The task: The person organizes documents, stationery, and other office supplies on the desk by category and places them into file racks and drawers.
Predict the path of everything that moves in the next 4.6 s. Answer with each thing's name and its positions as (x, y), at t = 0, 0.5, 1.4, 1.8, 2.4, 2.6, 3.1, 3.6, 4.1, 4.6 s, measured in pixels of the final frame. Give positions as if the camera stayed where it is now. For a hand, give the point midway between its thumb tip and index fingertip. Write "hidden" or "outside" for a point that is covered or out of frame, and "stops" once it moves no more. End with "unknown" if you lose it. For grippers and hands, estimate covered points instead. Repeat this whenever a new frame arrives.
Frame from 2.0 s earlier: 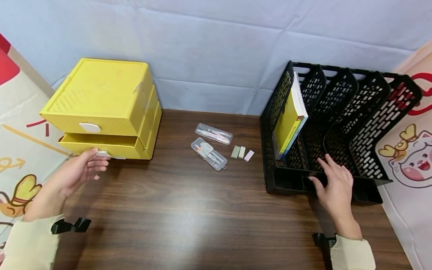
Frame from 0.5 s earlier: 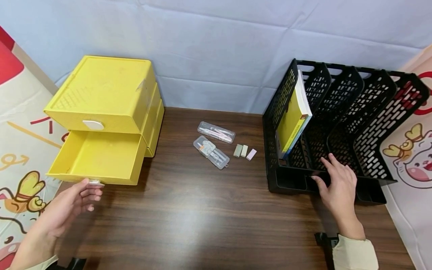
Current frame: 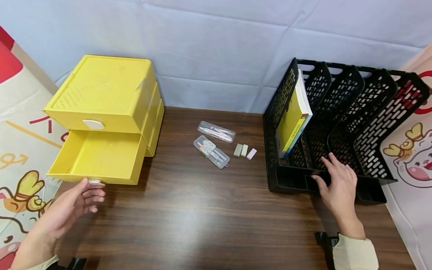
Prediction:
left hand: (102, 185) (125, 196) (192, 184) (199, 160) (204, 142) (206, 142) (212, 147) (211, 148) stops

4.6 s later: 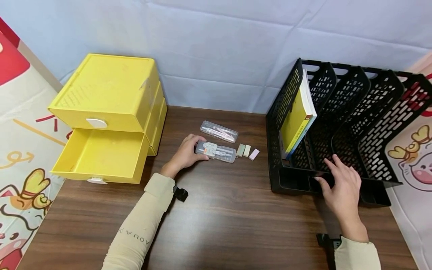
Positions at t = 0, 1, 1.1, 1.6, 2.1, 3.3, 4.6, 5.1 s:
clear compass case with white label: (215, 151) (215, 151) (215, 151) (215, 153) (214, 158) (184, 163) (112, 155) (101, 154)
left hand: (212, 149) (211, 150) (210, 150) (210, 151) (207, 156) (175, 161) (103, 156) (93, 155)

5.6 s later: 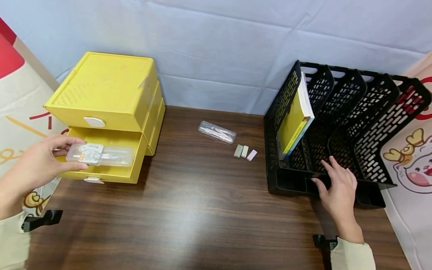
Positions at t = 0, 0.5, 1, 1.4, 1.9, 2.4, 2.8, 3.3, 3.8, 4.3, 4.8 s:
clear compass case with white label: (100, 155) (105, 156) (108, 160) stops
left hand: (93, 156) (100, 157) (98, 160) (98, 155) (100, 151) (99, 143) (109, 137) (133, 135) (172, 139) (213, 140) (219, 126)

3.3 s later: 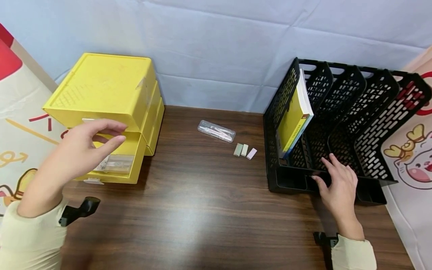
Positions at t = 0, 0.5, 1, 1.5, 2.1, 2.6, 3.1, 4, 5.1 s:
left hand: (131, 136) (171, 139) (212, 139) (218, 126) (213, 125) (215, 130) (214, 131) (210, 131) (208, 137)

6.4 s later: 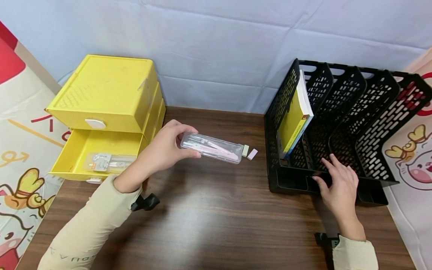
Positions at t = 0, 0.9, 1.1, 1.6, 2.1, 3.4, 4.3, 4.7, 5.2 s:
clear case with pink compass: (211, 148) (167, 151) (152, 151) (119, 155) (103, 150) (113, 146) stops
left hand: (204, 146) (157, 149) (143, 150) (112, 154) (97, 149) (108, 145) (109, 146) (108, 144) (107, 142)

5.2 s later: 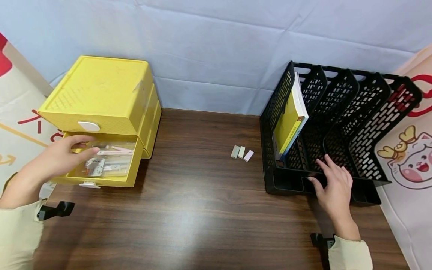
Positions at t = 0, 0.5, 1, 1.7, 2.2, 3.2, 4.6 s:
left hand: (102, 145) (89, 148) (77, 168) (78, 193) (94, 191) (97, 188) (97, 178)

